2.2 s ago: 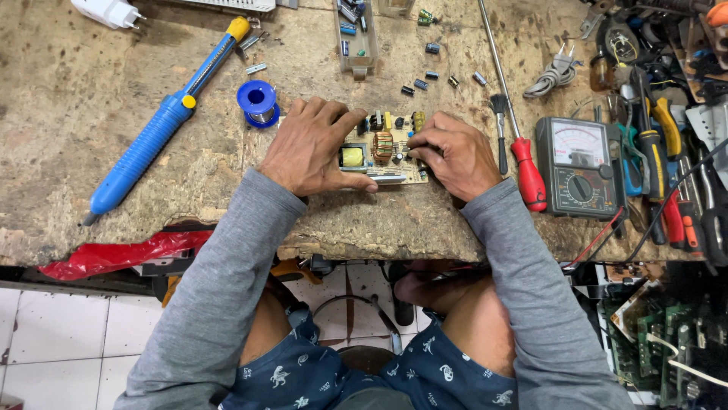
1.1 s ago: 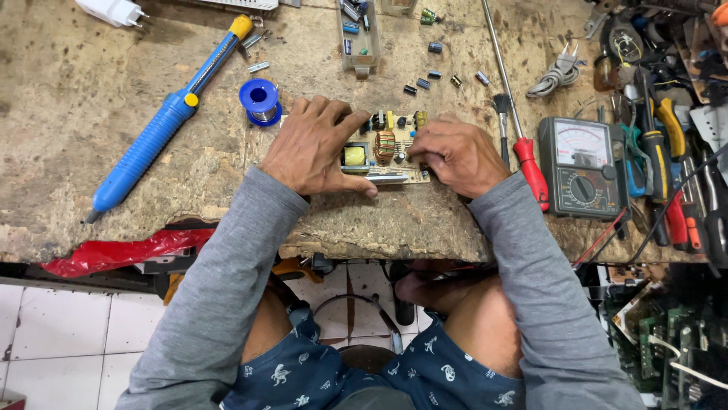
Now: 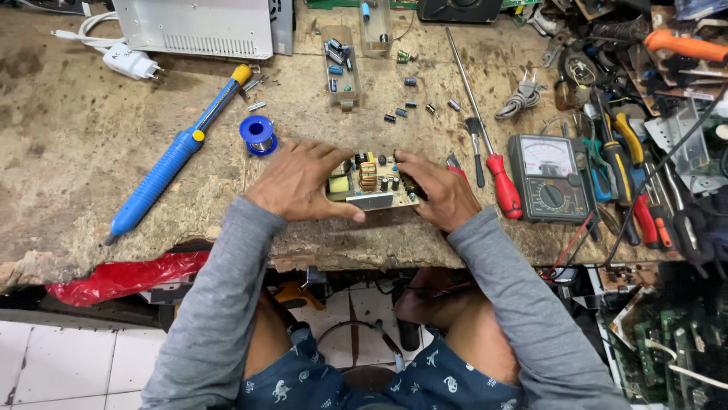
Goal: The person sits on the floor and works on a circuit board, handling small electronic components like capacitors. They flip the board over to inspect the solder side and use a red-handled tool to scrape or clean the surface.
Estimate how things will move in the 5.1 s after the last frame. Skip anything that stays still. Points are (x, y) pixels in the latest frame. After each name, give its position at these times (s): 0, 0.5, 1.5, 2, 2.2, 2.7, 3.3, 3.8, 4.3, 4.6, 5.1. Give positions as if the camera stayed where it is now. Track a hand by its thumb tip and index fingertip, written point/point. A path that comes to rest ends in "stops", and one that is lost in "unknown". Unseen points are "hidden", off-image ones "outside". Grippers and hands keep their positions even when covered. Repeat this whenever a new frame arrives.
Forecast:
circuit board: (355, 182) (332, 183) (341, 183) (343, 180) (343, 177) (344, 180) (341, 181) stops
red utility knife: (455, 169) (455, 169) (455, 169) (455, 169) (480, 207) (470, 205) (451, 200) (444, 200) (448, 210) (435, 214) (411, 221)
left hand: (367, 221)/(357, 153) (373, 202)/(387, 176) (376, 185)/(388, 174) (379, 174)/(386, 166) (379, 173)/(387, 166) (377, 174)/(385, 167) (379, 174)/(385, 166) (378, 175)/(383, 165) (378, 177)/(381, 166) (375, 178)/(386, 166) (374, 180)/(389, 165)
right hand: (406, 188)/(392, 165) (409, 191)/(396, 168) (411, 169)/(404, 157) (458, 148)/(465, 136) (437, 161)/(454, 144) (447, 152)/(448, 120) (400, 184)/(402, 169) (399, 181)/(402, 168) (400, 180)/(401, 168) (413, 166)/(406, 160) (405, 170)/(407, 165)

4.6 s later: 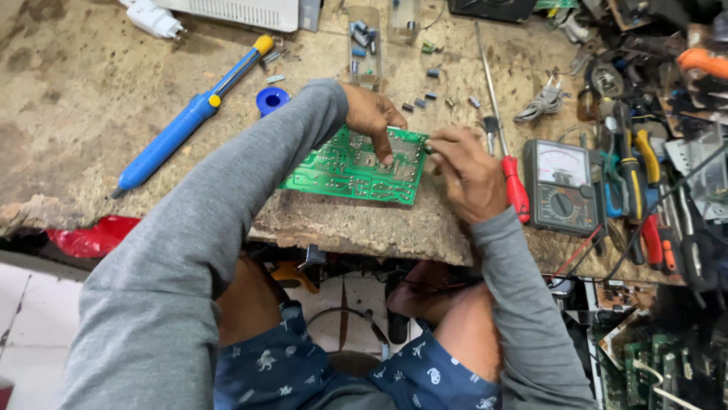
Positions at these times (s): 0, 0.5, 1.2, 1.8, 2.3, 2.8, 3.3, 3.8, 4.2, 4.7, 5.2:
circuit board: (350, 165) (350, 163) (350, 164) (349, 164) (349, 163) (350, 165) (351, 165) (351, 164) (352, 165) (347, 125) (347, 154)
red utility knife: (458, 172) (449, 170) (447, 171) (448, 171) (459, 168) (472, 165) (470, 168) (483, 153) (499, 180) (497, 153) (491, 143)
left hand: (388, 162)/(400, 152) (387, 164)/(404, 151) (388, 164)/(405, 150) (388, 166)/(404, 153) (389, 168)/(403, 155) (389, 167)/(400, 154) (389, 166)/(399, 153) (390, 166)/(401, 153) (386, 159)/(401, 143) (387, 130)/(412, 122) (384, 170)/(424, 139)
right hand: (429, 153)/(423, 146) (420, 157)/(422, 152) (417, 155)/(421, 152) (416, 159)/(419, 156) (431, 152)/(432, 152) (415, 168)/(421, 164) (414, 166)/(418, 164) (459, 141)/(462, 129) (458, 164)/(459, 153) (479, 160)/(481, 149) (483, 157)/(485, 146)

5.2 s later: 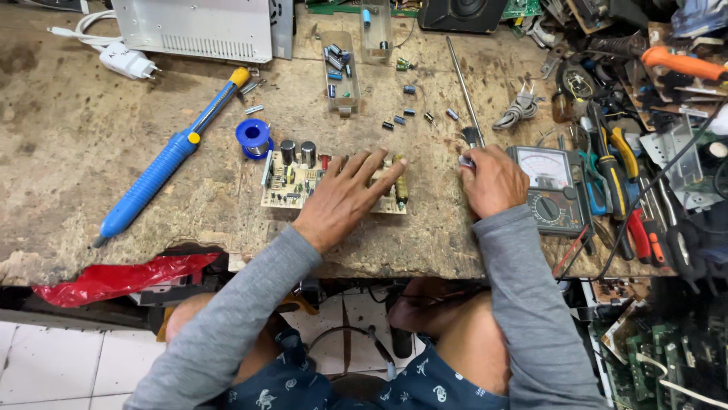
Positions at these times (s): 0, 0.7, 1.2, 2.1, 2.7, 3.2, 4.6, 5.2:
red utility knife: (469, 164) (456, 180) (442, 197) stops
small dark capacitor: (408, 112) (409, 108) (429, 127) (406, 142) (392, 148) stops
left hand: (368, 195)/(404, 162) (382, 229)/(397, 164) (384, 226)/(396, 170) (387, 179)/(387, 155) (390, 153)/(392, 140) stops
right hand: (465, 172)/(466, 160) (415, 114)/(415, 108) (430, 136)/(429, 116) (405, 149)/(407, 135) (395, 157)/(400, 145) (399, 151)/(399, 145) stops

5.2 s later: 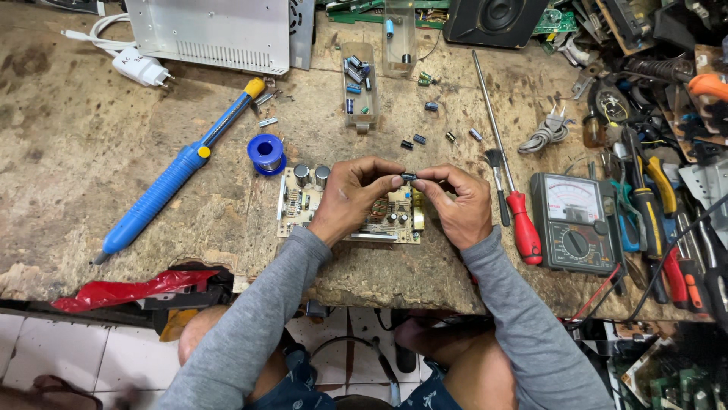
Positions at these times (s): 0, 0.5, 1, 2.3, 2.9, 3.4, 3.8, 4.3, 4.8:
small dark capacitor: (408, 177) (409, 177) (409, 178) (407, 179) (399, 172) (394, 168) (385, 163) hidden hidden
small blue capacitor: (420, 139) (420, 139) (420, 139) (420, 139) (420, 139) (420, 139) (423, 136) (422, 177) (407, 182)
left hand: (405, 180)/(406, 166) (404, 180)/(407, 166) (404, 180)/(407, 166) (410, 185)/(411, 172) (398, 178)/(402, 165) (389, 171)/(389, 161) (383, 165)/(382, 153) (399, 177)/(403, 168) (403, 182)/(408, 169)
right hand: (415, 176)/(416, 171) (416, 175)/(416, 170) (420, 175)/(415, 172) (412, 182)/(411, 172) (435, 166)/(435, 158) (446, 148)/(444, 141) (430, 140)/(431, 133) (421, 178)/(427, 170) (406, 185)/(415, 174)

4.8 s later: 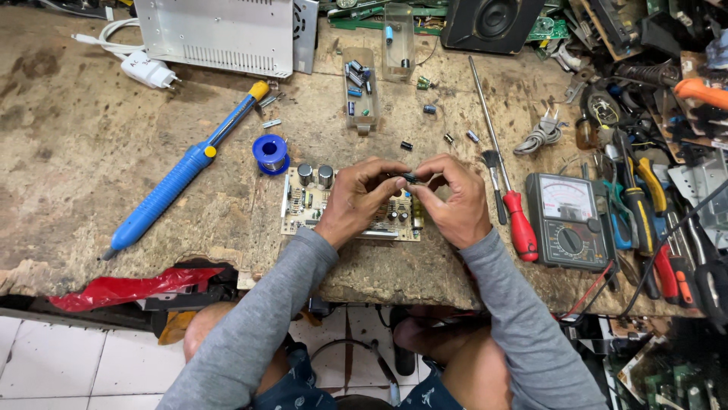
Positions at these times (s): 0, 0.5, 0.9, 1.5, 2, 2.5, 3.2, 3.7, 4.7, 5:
small blue capacitor: (409, 178) (412, 178) (410, 177) (410, 176) (410, 176) (409, 176) (409, 176) (410, 177) (438, 141) (437, 142)
left hand: (404, 179)/(409, 167) (403, 180)/(407, 168) (402, 179)/(406, 169) (402, 178)/(406, 169) (403, 179)/(406, 169) (403, 177)/(407, 169) (402, 178)/(406, 170) (403, 178)/(406, 170) (397, 172)/(396, 162) (394, 170)/(395, 162)
right hand: (408, 182)/(416, 172) (412, 180)/(415, 171) (412, 179)/(414, 170) (412, 179)/(415, 169) (412, 178)/(416, 169) (412, 177)/(415, 169) (412, 177)/(415, 169) (413, 179)/(414, 170) (439, 150)/(447, 142) (426, 141)/(430, 132)

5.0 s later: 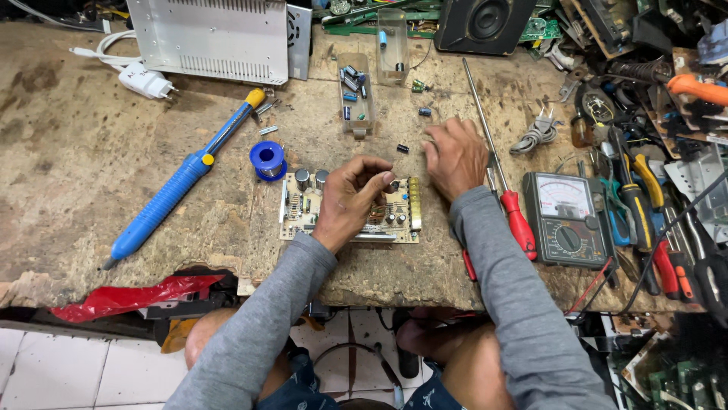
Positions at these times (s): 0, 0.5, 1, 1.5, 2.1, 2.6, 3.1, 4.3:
small black capacitor: (403, 149) (413, 155) (404, 178) (405, 180) (405, 177) stops
right hand: (422, 143)/(426, 134) (411, 159)/(415, 152) (402, 182)/(407, 171) (408, 180)/(410, 173) stops

